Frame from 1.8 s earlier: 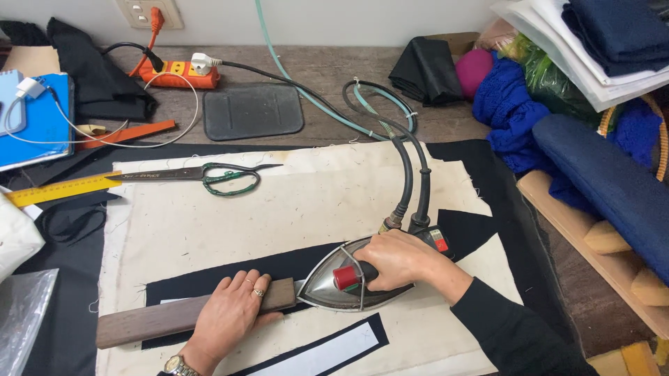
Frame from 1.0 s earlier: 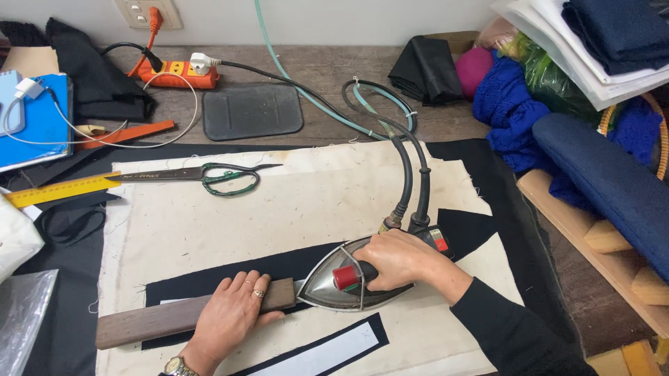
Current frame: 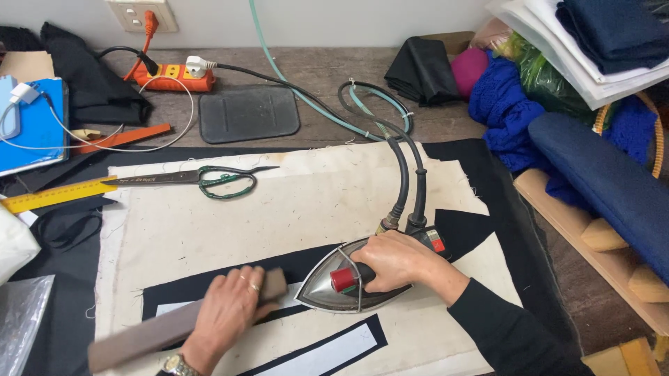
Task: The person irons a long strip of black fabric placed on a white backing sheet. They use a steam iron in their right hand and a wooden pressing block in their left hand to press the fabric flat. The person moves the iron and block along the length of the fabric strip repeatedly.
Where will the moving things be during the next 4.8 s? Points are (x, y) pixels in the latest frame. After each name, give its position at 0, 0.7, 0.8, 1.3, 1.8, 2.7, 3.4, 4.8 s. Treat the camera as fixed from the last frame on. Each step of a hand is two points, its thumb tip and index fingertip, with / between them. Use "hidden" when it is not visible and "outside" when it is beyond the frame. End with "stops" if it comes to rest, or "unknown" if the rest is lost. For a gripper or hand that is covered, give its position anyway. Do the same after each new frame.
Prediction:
steam iron: (366, 274) (365, 274) (364, 274) (365, 273) (364, 274) (365, 274) (366, 274) (400, 261)
wooden pressing block: (190, 319) (187, 305) (186, 306) (180, 306) (192, 317) stops
left hand: (278, 304)/(260, 270) (180, 323)/(210, 317) (183, 318)/(206, 316) (185, 324)/(198, 287) (220, 329)/(216, 291) (279, 313)/(267, 282) stops
right hand: (370, 284)/(375, 273) (370, 284)/(372, 271) (369, 284)/(373, 271) (370, 283)/(373, 273) (369, 283)/(374, 271) (370, 284)/(374, 273) (365, 288)/(375, 274) (408, 268)/(411, 259)

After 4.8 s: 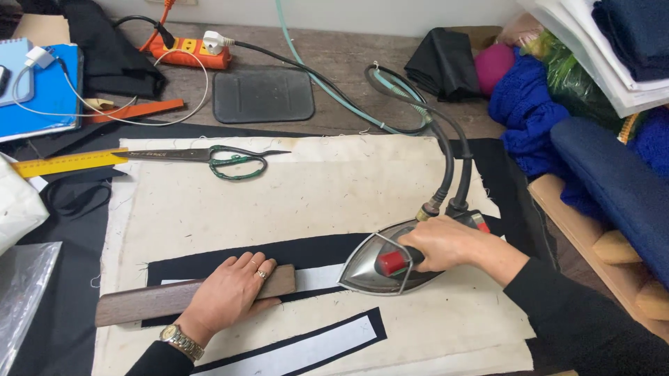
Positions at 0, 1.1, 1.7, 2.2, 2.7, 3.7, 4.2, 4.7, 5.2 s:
wooden pressing block: (197, 296) (243, 287) (249, 286) (249, 286) (195, 278) (213, 296) (249, 284) stops
left hand: (280, 299)/(271, 268) (300, 295)/(294, 261) (309, 295)/(298, 261) (301, 295)/(294, 262) (241, 290)/(233, 253) (263, 305)/(253, 266) (295, 296)/(285, 262) stops

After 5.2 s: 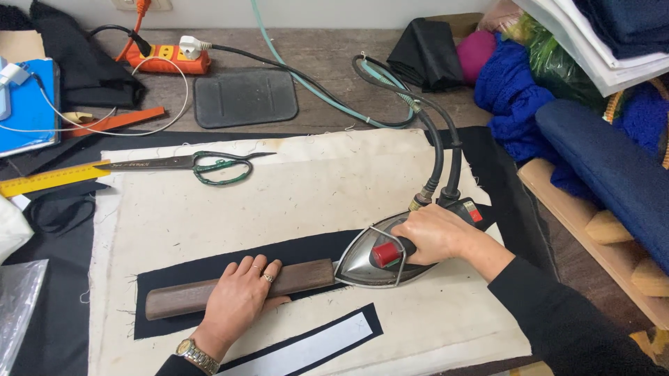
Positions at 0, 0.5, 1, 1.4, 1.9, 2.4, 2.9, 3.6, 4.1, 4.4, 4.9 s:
wooden pressing block: (240, 289) (234, 291) (159, 295) (135, 310) (155, 323) (237, 295) stops
left hand: (289, 296)/(275, 264) (281, 300)/(270, 267) (208, 305)/(199, 267) (184, 308)/(176, 281) (230, 322)/(211, 281) (306, 297)/(290, 264) stops

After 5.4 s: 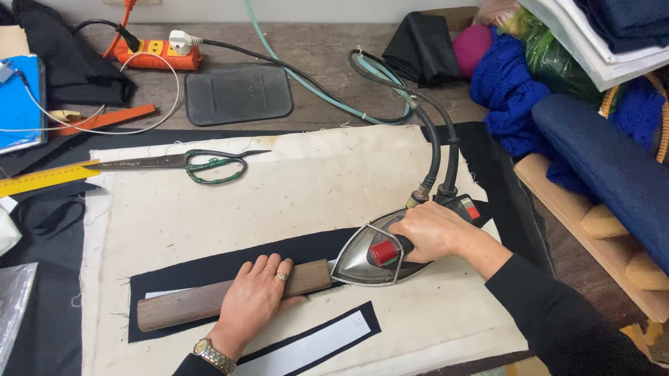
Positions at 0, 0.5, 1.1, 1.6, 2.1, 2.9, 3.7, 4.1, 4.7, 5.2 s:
wooden pressing block: (234, 296) (234, 296) (221, 295) (165, 297) (169, 321) (235, 297) stops
left hand: (305, 298)/(286, 264) (302, 298)/(286, 265) (257, 306)/(241, 274) (197, 303)/(187, 270) (211, 322)/(211, 274) (296, 294)/(281, 263) stops

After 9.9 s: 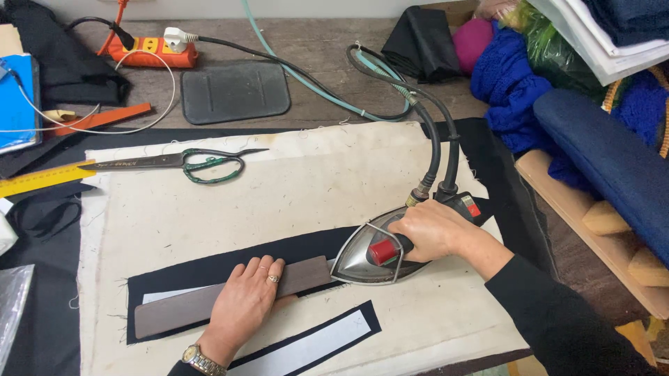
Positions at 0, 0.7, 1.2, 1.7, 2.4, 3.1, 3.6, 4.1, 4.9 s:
steam iron: (401, 242) (401, 243) (401, 243) (401, 244) (401, 244) (402, 243) (403, 243) (426, 236) (437, 214)
wooden pressing block: (233, 297) (233, 296) (233, 297) (234, 298) (234, 297) (233, 297) (233, 297) (234, 297) (249, 291)
left hand: (294, 292)/(279, 260) (295, 294)/(279, 259) (287, 291)/(279, 260) (293, 293)/(279, 262) (294, 293)/(278, 263) (276, 300)/(263, 267) (276, 300)/(263, 268) (277, 299)/(262, 267) (293, 295)/(280, 260)
right hand: (406, 250)/(410, 245) (403, 253)/(409, 246) (402, 253)/(409, 245) (403, 253)/(409, 244) (403, 252)/(412, 247) (405, 250)/(417, 246) (405, 249)/(415, 245) (426, 238)/(436, 241) (430, 211)/(443, 212)

